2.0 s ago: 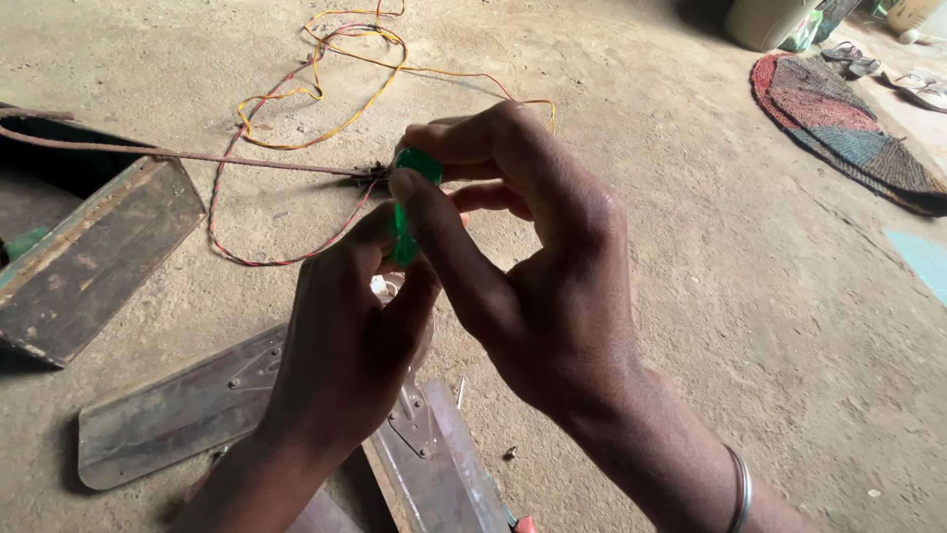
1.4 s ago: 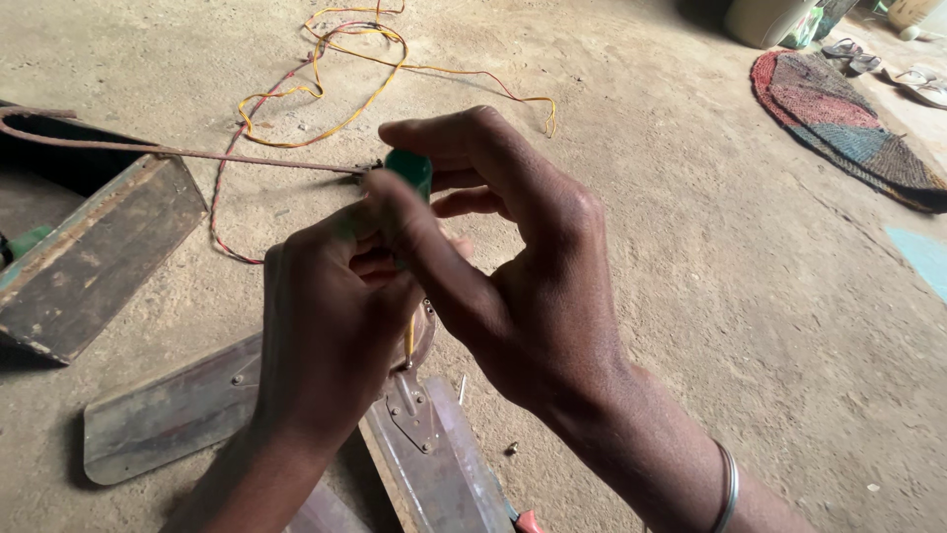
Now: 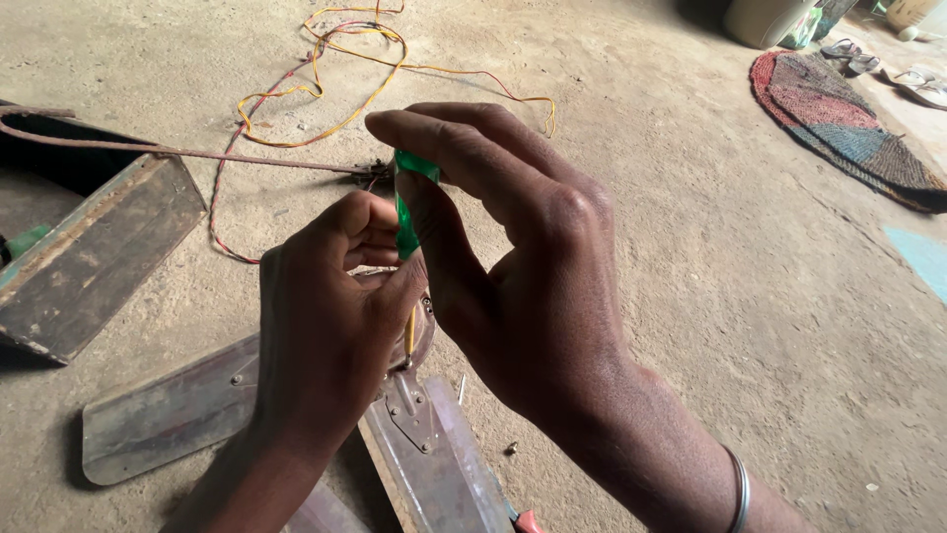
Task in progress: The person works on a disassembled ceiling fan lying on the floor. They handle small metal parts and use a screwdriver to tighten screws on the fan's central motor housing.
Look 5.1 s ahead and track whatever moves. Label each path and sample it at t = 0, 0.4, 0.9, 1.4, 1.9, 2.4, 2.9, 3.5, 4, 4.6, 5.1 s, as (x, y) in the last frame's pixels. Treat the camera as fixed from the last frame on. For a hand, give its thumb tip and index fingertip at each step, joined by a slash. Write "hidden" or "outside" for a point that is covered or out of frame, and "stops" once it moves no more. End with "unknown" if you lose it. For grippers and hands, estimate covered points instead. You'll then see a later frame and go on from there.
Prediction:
green-handled screwdriver: (407, 243) (414, 241) (422, 218) (415, 236) (416, 236) (417, 236) (423, 239) (408, 237) (409, 238) (391, 238) (397, 239)
left hand: (428, 248)/(407, 235) (438, 255)/(420, 248) (446, 233)/(450, 219) (450, 242)/(455, 185) (448, 240)/(446, 207) (443, 238)/(448, 207) (450, 251)/(437, 240) (432, 247)/(427, 247) (429, 251)/(424, 261) (417, 257)/(413, 259) (412, 255)/(408, 252)
right hand: (408, 178)/(386, 133) (388, 185)/(393, 125) (413, 166)/(413, 127) (398, 187)/(403, 147) (403, 191)/(408, 149) (412, 193)/(423, 145) (408, 179)/(413, 153) (387, 183)/(413, 144) (393, 184)/(427, 161) (392, 189)/(403, 142) (390, 183)/(406, 161)

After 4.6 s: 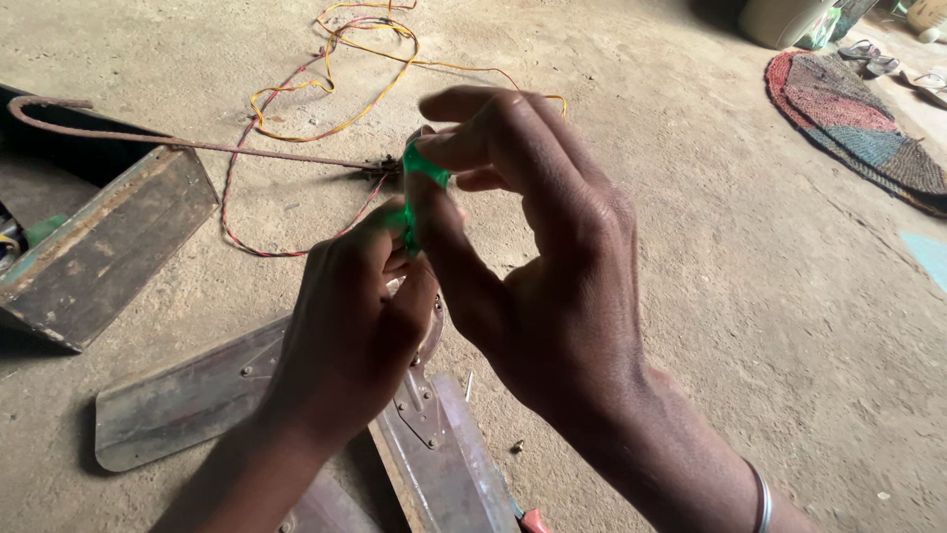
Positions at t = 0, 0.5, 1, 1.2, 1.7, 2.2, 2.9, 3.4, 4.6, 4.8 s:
green-handled screwdriver: (410, 235) (415, 237) (415, 244) (416, 240) (415, 245) (413, 251) (434, 196) (447, 189) (431, 235) (432, 234)
left hand: (433, 255)/(429, 257) (429, 253)/(425, 250) (442, 254)/(422, 220) (440, 249)/(436, 219) (445, 246)/(419, 226) (444, 246)/(407, 229) (442, 258)/(429, 225) (444, 259)/(438, 223) (458, 244)/(414, 229) (451, 253)/(414, 219)
right hand: (415, 186)/(428, 139) (413, 180)/(429, 158) (399, 199)/(432, 156) (405, 199)/(432, 153) (400, 197)/(431, 152) (389, 204)/(436, 160) (397, 206)/(454, 155) (427, 194)/(455, 155) (422, 173)/(438, 142) (425, 172)/(442, 133)

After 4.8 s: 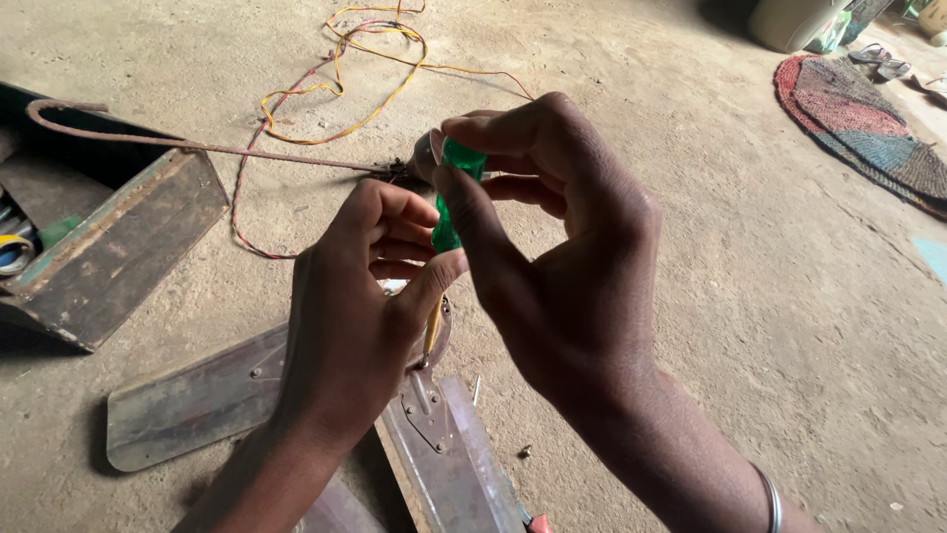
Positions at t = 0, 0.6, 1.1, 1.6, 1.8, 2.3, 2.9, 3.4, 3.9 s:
green-handled screwdriver: (445, 237) (440, 245) (446, 247) (442, 233) (438, 242) (458, 193) (447, 252) stops
left hand: (462, 256)/(426, 222) (461, 265)/(427, 239) (457, 264)/(444, 242) (461, 241)/(451, 217) (457, 252)/(431, 232) (449, 270)/(444, 241) (454, 265)/(433, 249) (456, 274)/(435, 267) (458, 275)/(445, 277)
right hand: (441, 177)/(458, 138) (423, 198)/(459, 148) (430, 192)/(479, 144) (441, 176)/(470, 141) (427, 208)/(474, 156) (437, 199)/(484, 156) (433, 205)/(481, 164) (432, 193)/(480, 173) (432, 188)/(454, 155)

